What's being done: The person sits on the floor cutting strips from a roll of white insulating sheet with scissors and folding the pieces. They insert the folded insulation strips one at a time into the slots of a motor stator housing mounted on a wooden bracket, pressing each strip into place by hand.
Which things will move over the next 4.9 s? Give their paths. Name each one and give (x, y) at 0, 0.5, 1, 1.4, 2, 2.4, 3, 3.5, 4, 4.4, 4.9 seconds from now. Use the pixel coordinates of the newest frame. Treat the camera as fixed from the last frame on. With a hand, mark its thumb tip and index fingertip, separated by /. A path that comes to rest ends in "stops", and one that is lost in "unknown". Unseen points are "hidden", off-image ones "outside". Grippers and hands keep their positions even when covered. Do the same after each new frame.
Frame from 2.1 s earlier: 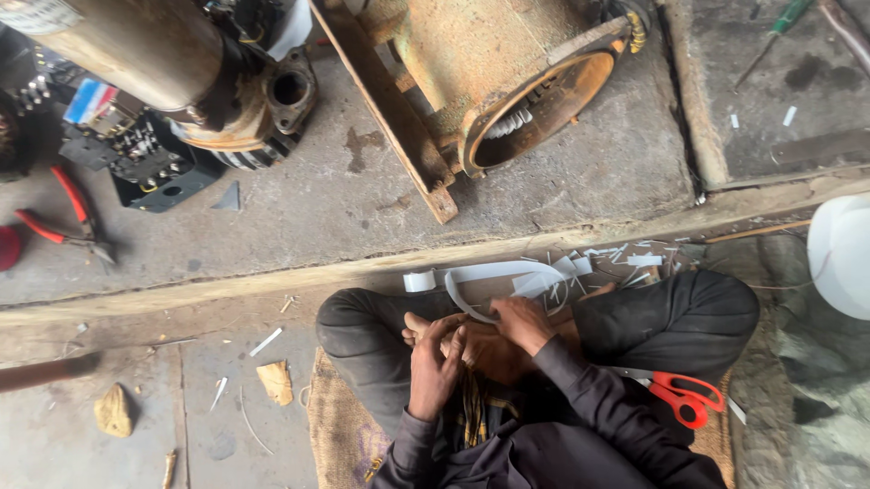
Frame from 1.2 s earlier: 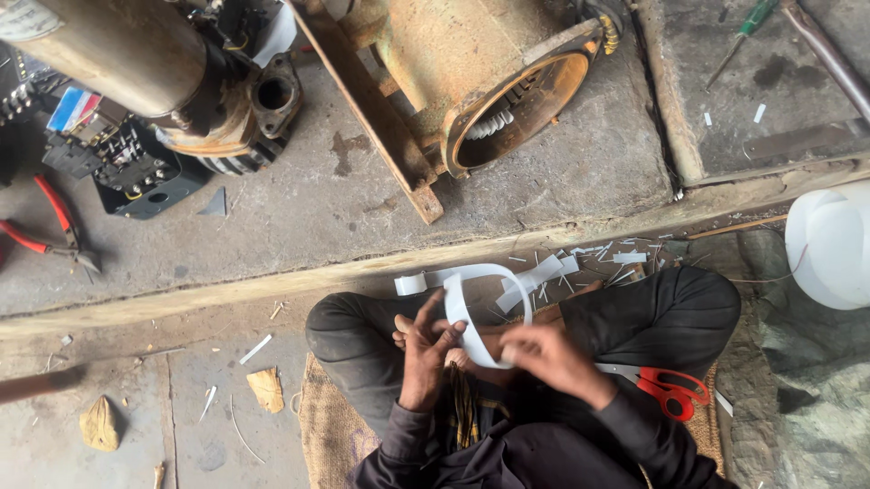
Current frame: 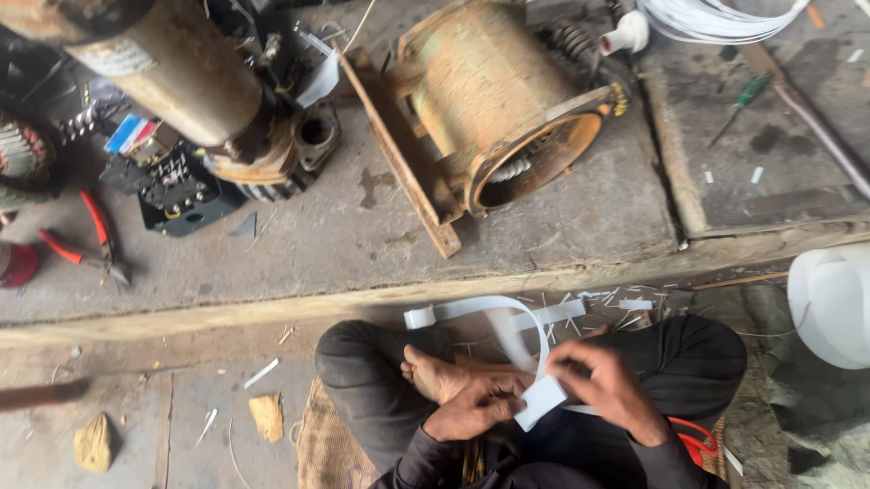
long white insulation strip with rolled end: (506, 302) (502, 305) (491, 318) (489, 331) (489, 327) (506, 327) (485, 325) (510, 326) (502, 324) (488, 333) (499, 332)
short white insulation strip: (541, 401) (542, 423) (552, 427) (557, 423) (515, 394) (602, 333) (670, 314) (619, 323) (610, 349) (578, 405) (533, 408)
left hand: (521, 404)/(524, 404) (487, 351)/(476, 334) (509, 404)/(506, 442) (515, 388)/(526, 418) (512, 358)/(517, 374) (387, 348)/(408, 351) (451, 355)/(444, 338) (464, 304)/(494, 308) (504, 323)/(502, 320) (439, 317)/(461, 311) (501, 338)/(522, 331)
right hand: (558, 369)/(551, 361) (549, 396)/(542, 388) (558, 399)/(553, 392) (572, 422)/(569, 412) (533, 378)/(528, 361) (640, 326)/(632, 317) (692, 349)/(705, 325) (643, 358)/(646, 336) (652, 369)/(653, 351) (596, 374)/(591, 352) (578, 380)/(575, 364)

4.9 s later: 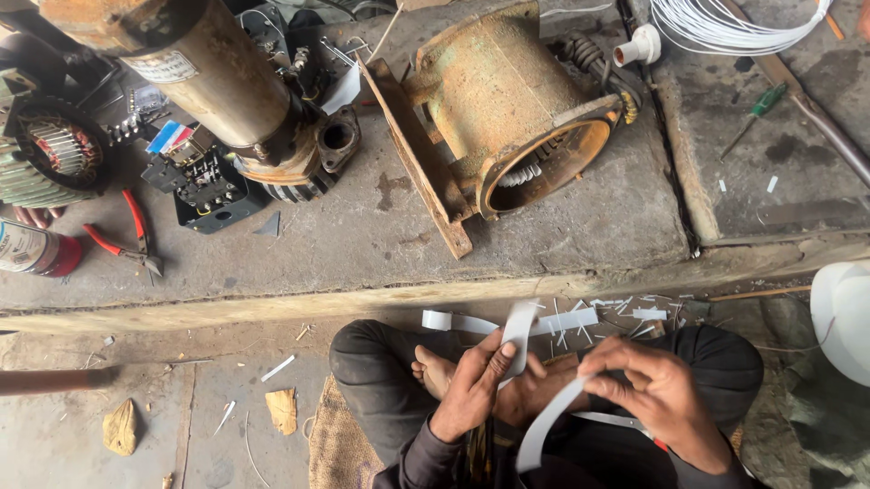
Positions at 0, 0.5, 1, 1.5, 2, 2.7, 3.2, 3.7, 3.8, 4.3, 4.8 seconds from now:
long white insulation strip with rolled end: (514, 340) (480, 329) (481, 330) (478, 326) stops
short white insulation strip: (546, 418) (532, 389) (538, 392) (540, 376) (537, 390) (541, 394) (539, 394) (538, 395) (539, 397) (538, 396) (532, 373)
left hand: (515, 345)/(537, 340) (515, 346)/(553, 394) (545, 366)/(569, 371) (537, 356)/(537, 346) (533, 355)/(535, 353) (535, 356)/(536, 352) (535, 355)/(536, 353) (535, 357)/(536, 353) (535, 357)/(536, 353) (535, 358)/(534, 353) (528, 353)/(526, 347)
right hand: (593, 392)/(590, 375) (563, 340)/(569, 316) (565, 352)/(563, 327) (561, 356)/(561, 332) (557, 361)/(556, 330) (557, 360)/(555, 336) (557, 361)/(554, 337) (557, 362)/(553, 338) (557, 362)/(554, 338) (556, 360)/(554, 335) (541, 371)/(532, 356)

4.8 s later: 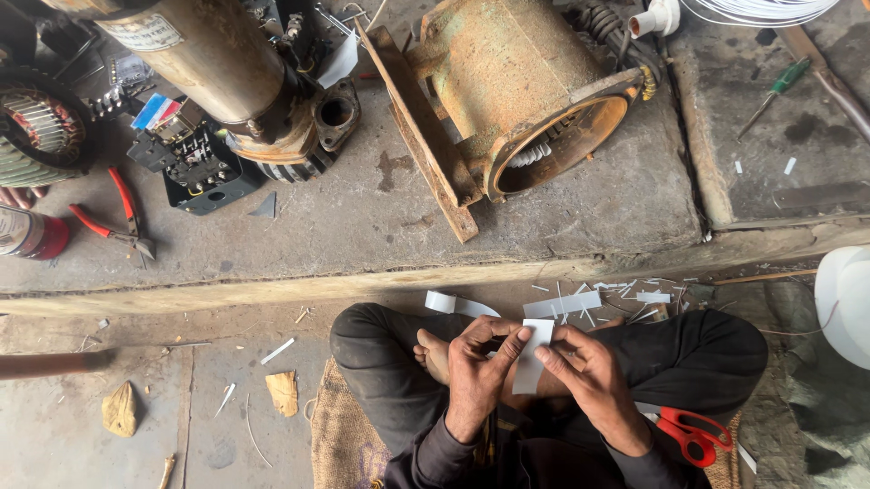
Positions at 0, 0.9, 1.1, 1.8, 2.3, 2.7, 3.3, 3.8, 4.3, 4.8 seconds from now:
long white insulation strip with rolled end: (472, 308) (494, 358) (496, 356) (497, 359) (506, 358) (529, 348) (528, 320) (528, 308) (519, 297) (534, 300)
short white insulation strip: (531, 356) (493, 315) (491, 313) (490, 311) (498, 307) (445, 303) (497, 327) (497, 314) (495, 302) (505, 315)
red-handled scissors: (672, 424) (672, 424) (672, 424) (672, 424) (672, 424) (672, 424) (672, 424) (669, 430) (623, 429) (547, 401)
left hand: (528, 337)/(526, 330) (461, 284)/(468, 281) (456, 283)/(464, 278) (452, 281)/(460, 274) (459, 298)/(415, 274) (523, 338)/(526, 319) (493, 319)/(488, 311) (495, 305)/(491, 300) (486, 295)/(488, 290) (501, 309)/(502, 302)
right hand: (540, 355)/(531, 339) (525, 359)/(521, 350) (527, 355)/(522, 347) (527, 349)/(522, 348) (539, 345)/(535, 345) (536, 339)/(535, 330) (665, 395)/(665, 383) (653, 398)/(664, 381) (604, 415)/(567, 409) (565, 442)/(533, 381)

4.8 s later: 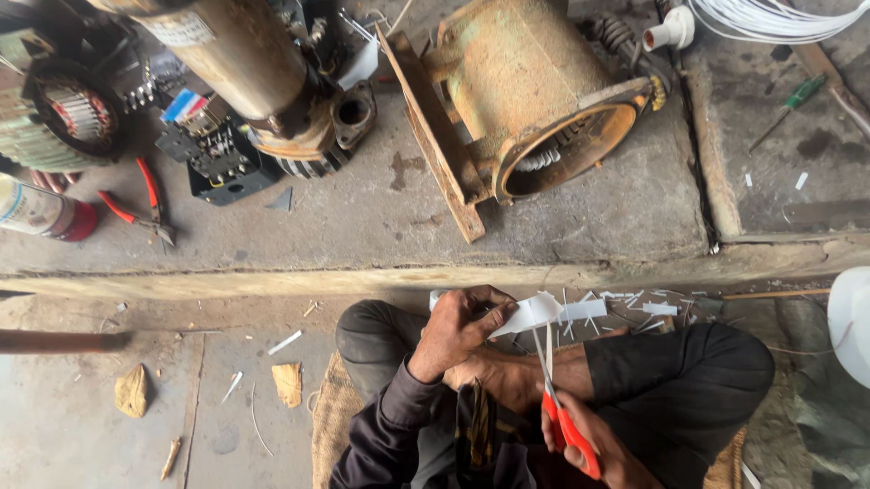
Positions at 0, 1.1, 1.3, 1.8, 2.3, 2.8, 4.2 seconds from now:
long white insulation strip with rolled end: (544, 306) (552, 324) (552, 324) (553, 326) (554, 322) (446, 305) (545, 321)
short white insulation strip: (514, 319) (520, 335) (520, 335) (521, 338) (523, 340) (526, 346) (503, 346)
red-handled scissors: (552, 394) (546, 379) (546, 379) (547, 383) (546, 381) (555, 378) (654, 427)
left hand: (511, 313)/(512, 307) (523, 326)/(521, 319) (524, 326)/(522, 319) (526, 329)/(522, 322) (526, 331)/(522, 326) (526, 338)/(522, 333) (518, 333)/(508, 322)
right hand: (569, 450)/(540, 388) (556, 433)/(536, 377) (559, 426)/(539, 377) (556, 427)/(542, 385) (553, 426)/(542, 378) (560, 423)/(554, 375) (605, 365)/(609, 341)

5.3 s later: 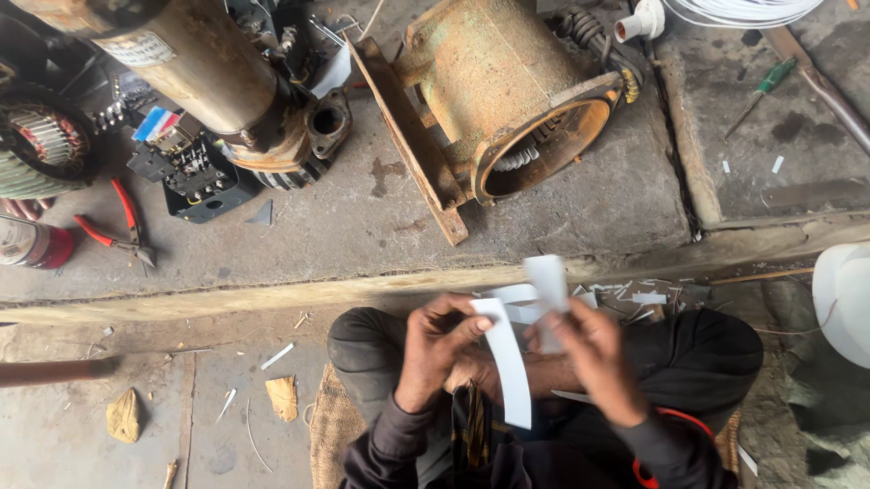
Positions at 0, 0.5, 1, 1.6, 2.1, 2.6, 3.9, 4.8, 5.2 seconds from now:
long white insulation strip with rolled end: (517, 293) (496, 294) (500, 293) (502, 293) (501, 295) (496, 298) (473, 304) (473, 307) (464, 308)
short white insulation strip: (508, 360) (528, 363) (538, 359) (542, 360) (541, 369) (539, 356) (528, 337) (530, 343) (520, 332)
left hand: (488, 323)/(484, 309) (508, 318)/(506, 310) (519, 318)/(517, 317) (529, 317)/(525, 313) (535, 312)/(557, 314) (536, 307)/(556, 307) (518, 288)/(541, 287) (522, 291)/(547, 288) (501, 272)/(522, 267)
right hand: (561, 318)/(544, 309) (539, 344)/(519, 342) (540, 343)/(529, 346) (549, 342)/(532, 350) (548, 349)/(549, 320) (534, 371)/(529, 362) (532, 366)/(521, 367) (533, 371)/(518, 377) (532, 370)/(518, 376)

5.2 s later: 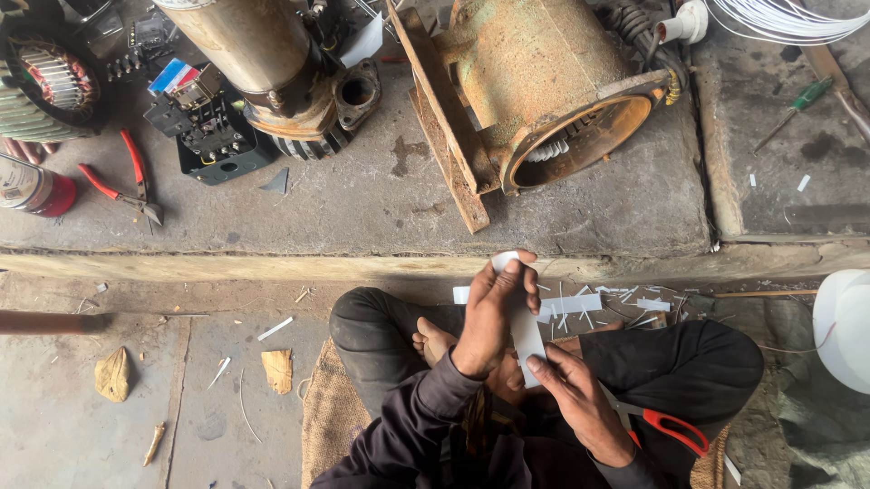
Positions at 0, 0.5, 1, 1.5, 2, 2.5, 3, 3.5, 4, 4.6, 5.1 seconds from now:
long white insulation strip with rolled end: (469, 295) (537, 310) (521, 310) (522, 295) (527, 291) (527, 285) (526, 282) (523, 282) (520, 281) (512, 285) (512, 286)
short white insulation strip: (523, 323) (515, 311) (426, 334) (498, 332) (508, 321) (509, 311) (508, 309) (505, 306) (502, 306) (509, 328) (510, 329)
red-handled scissors: (643, 417) (643, 417) (643, 417) (643, 417) (627, 419) (624, 408) (615, 409) (581, 423) (540, 415) (542, 371) (541, 371)
left hand: (512, 262)/(533, 259) (499, 252)/(520, 239) (507, 367)/(508, 348) (490, 328)/(487, 321) (503, 314)/(507, 309) (510, 304)/(513, 299) (507, 300)/(512, 294) (502, 299)/(507, 291) (501, 297)/(504, 292) (511, 318)/(510, 309) (516, 319)/(513, 312)
right hand: (531, 361)/(516, 366) (534, 352)/(525, 362) (513, 375)/(504, 359) (585, 337)/(594, 309) (654, 457)/(648, 409) (633, 450)/(642, 395) (639, 448)/(621, 390) (607, 468)/(581, 414) (540, 428)/(512, 408) (554, 422)/(529, 361) (553, 421)/(529, 361)

